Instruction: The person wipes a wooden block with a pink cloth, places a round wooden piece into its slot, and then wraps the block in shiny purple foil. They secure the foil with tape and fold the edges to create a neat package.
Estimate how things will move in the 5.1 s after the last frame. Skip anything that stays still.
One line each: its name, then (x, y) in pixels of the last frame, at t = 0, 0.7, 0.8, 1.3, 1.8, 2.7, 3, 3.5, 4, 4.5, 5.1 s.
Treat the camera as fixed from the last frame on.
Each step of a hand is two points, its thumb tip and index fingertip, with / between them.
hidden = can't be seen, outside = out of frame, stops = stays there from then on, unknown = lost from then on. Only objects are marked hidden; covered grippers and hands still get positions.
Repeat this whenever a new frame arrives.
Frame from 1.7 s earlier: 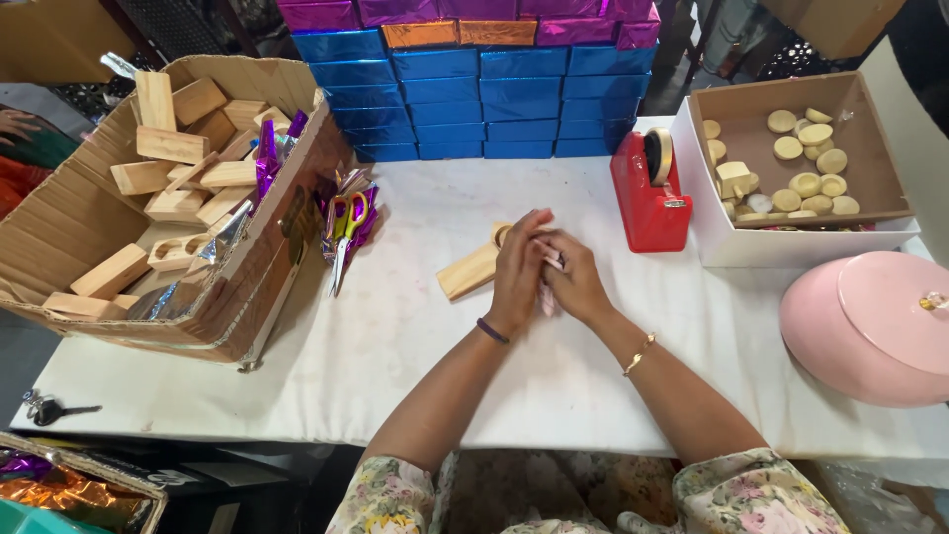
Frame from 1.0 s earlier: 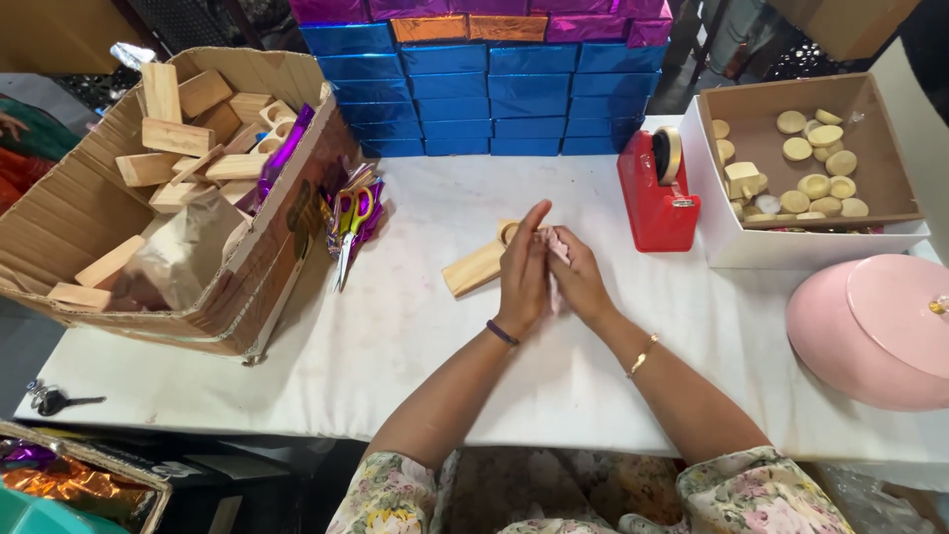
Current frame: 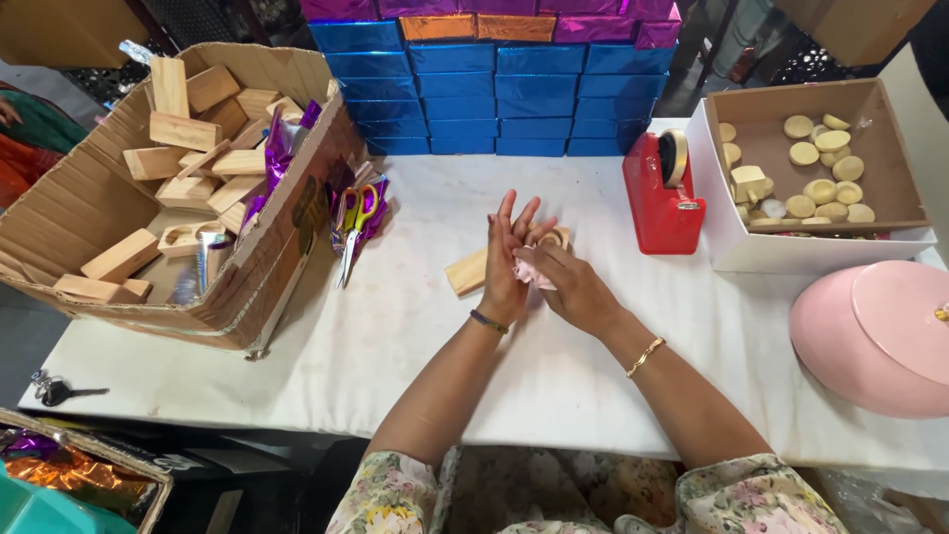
pink cloth: (531, 271) (552, 248) (567, 242) (576, 242) (579, 244) (571, 243) (585, 251) (581, 258) (579, 248) (582, 254) (583, 236)
wooden block with two round slots and swivel lid: (483, 264) (483, 264) (483, 264) (483, 264) (483, 264) (538, 241) (528, 241) (535, 247) (546, 252) (540, 260) (532, 248)
round wooden piece: hidden hidden (554, 243) (558, 235) (557, 238) (515, 236) (513, 236) (522, 242) hidden hidden hidden
shiny purple foil sheet: (366, 209) (366, 209) (366, 209) (366, 209) (366, 209) (366, 209) (366, 209) (366, 209) (366, 209) (366, 209) (343, 225)
left hand: (488, 217)/(512, 192) (523, 222)/(543, 212) (541, 232)/(559, 222) (557, 249)/(556, 222) (555, 248)/(556, 228) (518, 247)/(516, 236) (515, 269)/(496, 209) (465, 242)/(462, 196) (537, 281)/(533, 233) (542, 284)/(534, 252) (399, 185)/(373, 168)
right hand: (544, 289)/(517, 253) (561, 263)/(545, 227) (577, 249)/(563, 215) (567, 243)/(556, 218) (573, 248)/(568, 230) (572, 252)/(565, 225) (583, 245)/(574, 219) (555, 279)/(562, 239) (556, 272)/(569, 235) (554, 281)/(562, 245) (558, 244)/(573, 222)

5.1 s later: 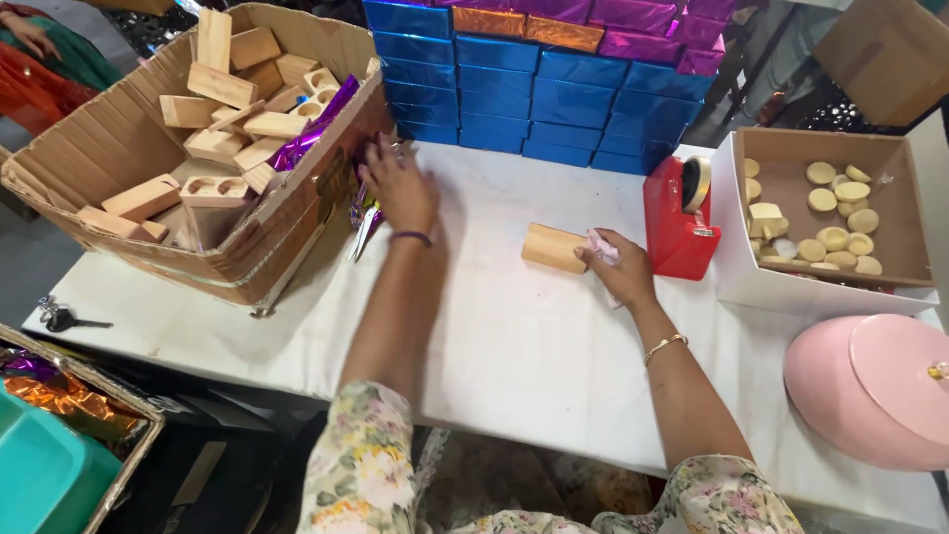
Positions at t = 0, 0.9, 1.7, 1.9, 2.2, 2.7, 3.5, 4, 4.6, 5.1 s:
pink cloth: (602, 248) (608, 235) (721, 223) (724, 227) (735, 236) (736, 266) stops
wooden block with two round slots and swivel lid: (556, 248) (562, 247) (562, 247) (562, 247) (562, 247) (562, 247) (572, 245) (599, 235) (571, 224) (560, 254)
shiny purple foil sheet: (374, 200) (374, 127) (448, 201) (441, 201) (440, 204) (518, 221) (504, 233) (514, 246) (544, 255) (543, 238)
left hand: (429, 172)/(406, 152) (344, 102)/(338, 104) (488, 208)/(488, 201) (483, 204)/(482, 196) (501, 211)/(495, 206) (531, 239)/(532, 211) (458, 200)/(449, 196) (479, 230)/(485, 182) (556, 303)/(537, 237) (531, 299)/(502, 214)
right hand: (576, 252)/(593, 234) (602, 227)/(607, 221) (720, 231)/(733, 225) (726, 236)/(734, 237) (728, 242)/(727, 245) (566, 291)/(590, 227) (576, 276)/(593, 246) (595, 261)/(622, 237) (576, 259)/(592, 224) (572, 279)/(582, 242)

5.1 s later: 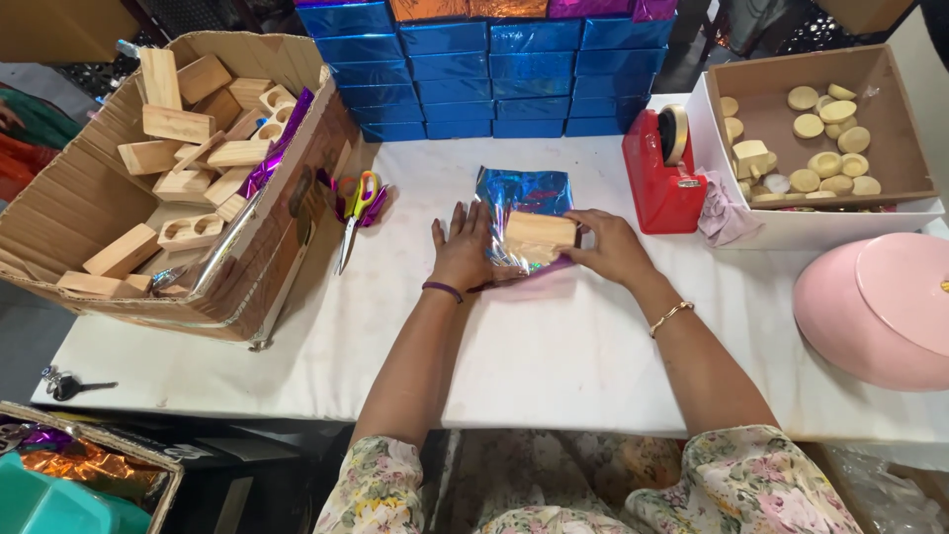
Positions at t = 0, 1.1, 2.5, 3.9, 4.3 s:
left hand: (524, 282)/(481, 201) (513, 248)/(503, 205) (501, 218)/(501, 213) (531, 269)/(524, 226) (502, 224)/(488, 204)
right hand: (562, 255)/(567, 215) (553, 269)/(567, 193) (546, 232)/(565, 180) (540, 271)/(539, 223) (546, 279)/(542, 230)

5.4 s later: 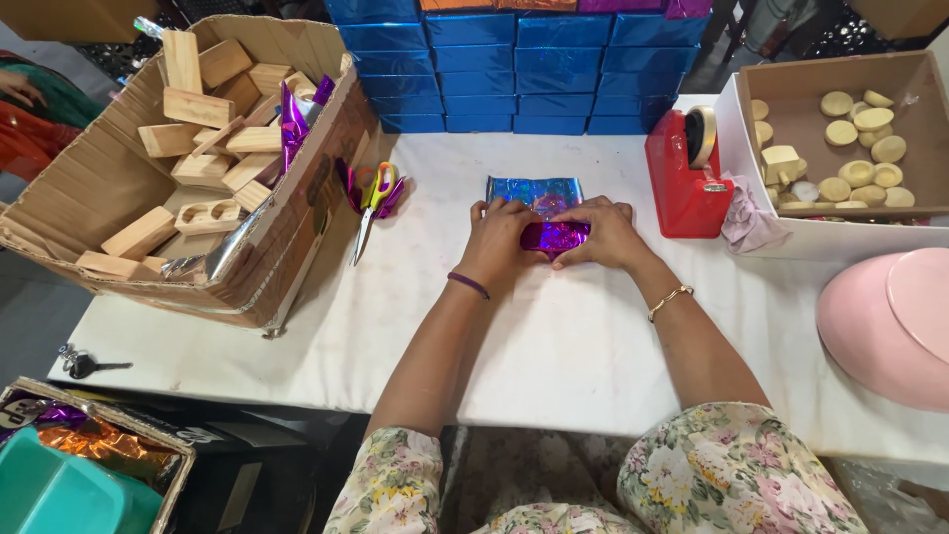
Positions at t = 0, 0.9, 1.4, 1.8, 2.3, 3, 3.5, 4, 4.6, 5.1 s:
wooden block with two round slots and swivel lid: (549, 237) (549, 241) (544, 241) (547, 240) (548, 239) (547, 240) (549, 239) (550, 250) (552, 259) (551, 259)
strip of clear tape: hidden hidden hidden (710, 170) (729, 181) (663, 200) (615, 215) (565, 232) (544, 238) (541, 238)
left hand: (547, 264)/(540, 224) (544, 267)/(535, 224) (542, 266)/(533, 225) (542, 264)/(533, 223) (542, 264)/(533, 223) (542, 268)/(534, 224) (535, 267)/(529, 222) (535, 275)/(534, 236) stops
right hand: (557, 275)/(555, 225) (722, 175)/(730, 173) (705, 179)/(722, 180) (708, 169)/(722, 175) (715, 183)/(732, 168) (693, 199)/(696, 195) (608, 214)/(609, 207) (573, 235)/(572, 230) (551, 241)/(546, 238) (549, 244)/(546, 239)

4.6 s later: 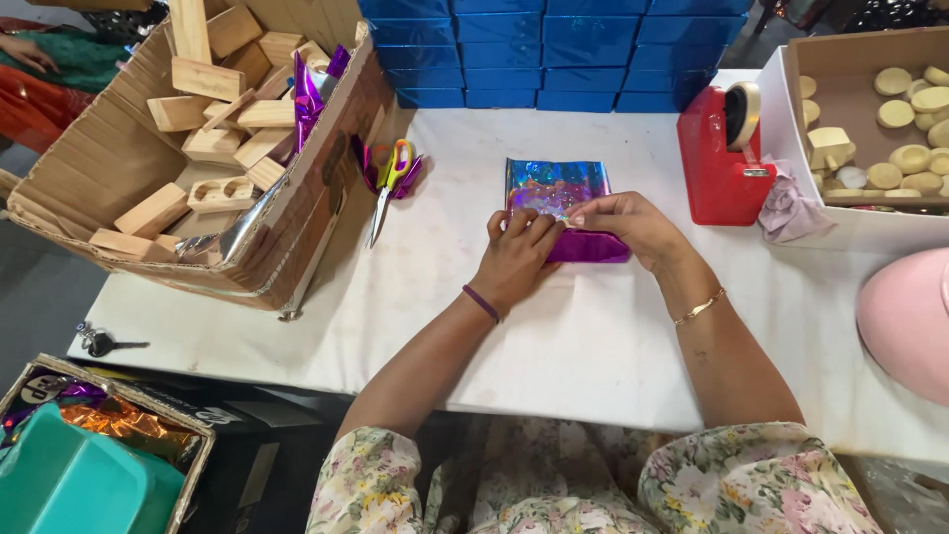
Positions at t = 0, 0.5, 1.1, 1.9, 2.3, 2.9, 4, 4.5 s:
wooden block with two round slots and swivel lid: (575, 242) (574, 242) (573, 241) (564, 226) (564, 226) (582, 223) (574, 206) (578, 214)
shiny purple foil sheet: (564, 209) (564, 208) (567, 208) (561, 207) (551, 206) (583, 221) (572, 194) (577, 211)
left hand: (558, 266)/(560, 223) (558, 265)/(561, 222) (558, 262)/(560, 221) (549, 181)/(533, 170) (541, 171)/(538, 164) (584, 240)/(576, 225) (504, 185)/(501, 165) (538, 211)/(544, 196)
right hand: (576, 223)/(570, 219) (573, 226)/(569, 221) (584, 218)/(575, 203) (607, 206)/(609, 183) (612, 194)/(614, 174) (604, 246)/(592, 185) (599, 226)/(608, 196) (603, 231)/(606, 202)

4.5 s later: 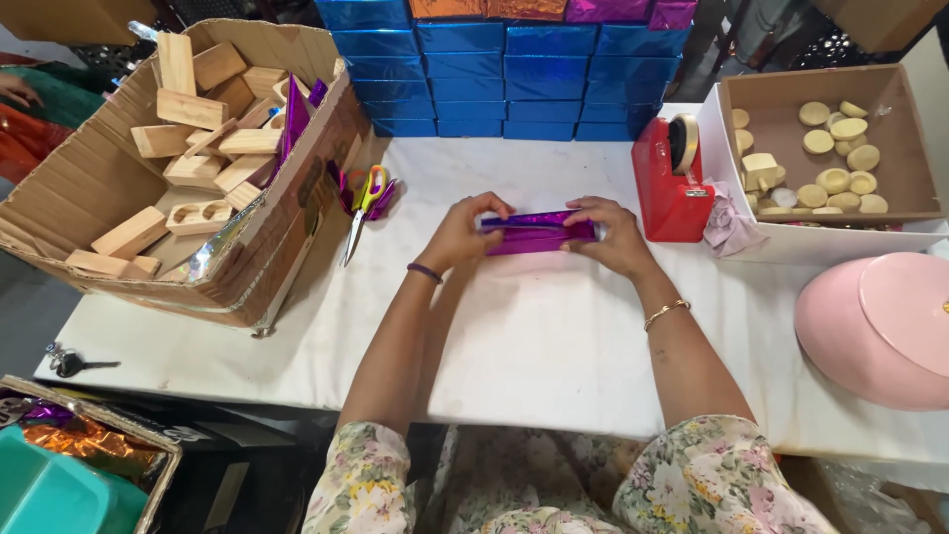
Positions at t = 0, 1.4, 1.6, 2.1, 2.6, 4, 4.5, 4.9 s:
wooden block with two round slots and swivel lid: (538, 234) (542, 230) (541, 233) (547, 236) (545, 236) (544, 230) (544, 223) (555, 223)
shiny purple foil sheet: (538, 231) (544, 230) (544, 233) (551, 236) (549, 235) (544, 230) (544, 223) (560, 223)
left hand: (501, 233)/(505, 218) (530, 255)/(531, 240) (531, 259)/(529, 243) (529, 249)/(528, 241) (534, 251)/(526, 240) (524, 239)/(537, 224) (529, 228)/(537, 218) (528, 226)/(538, 217)
right hand: (564, 251)/(565, 223) (569, 257)/(572, 184) (557, 254)/(556, 217) (567, 233)/(567, 216) (555, 250)/(558, 202) (554, 240)/(550, 225) (557, 231)/(554, 216) (697, 180)/(701, 180)

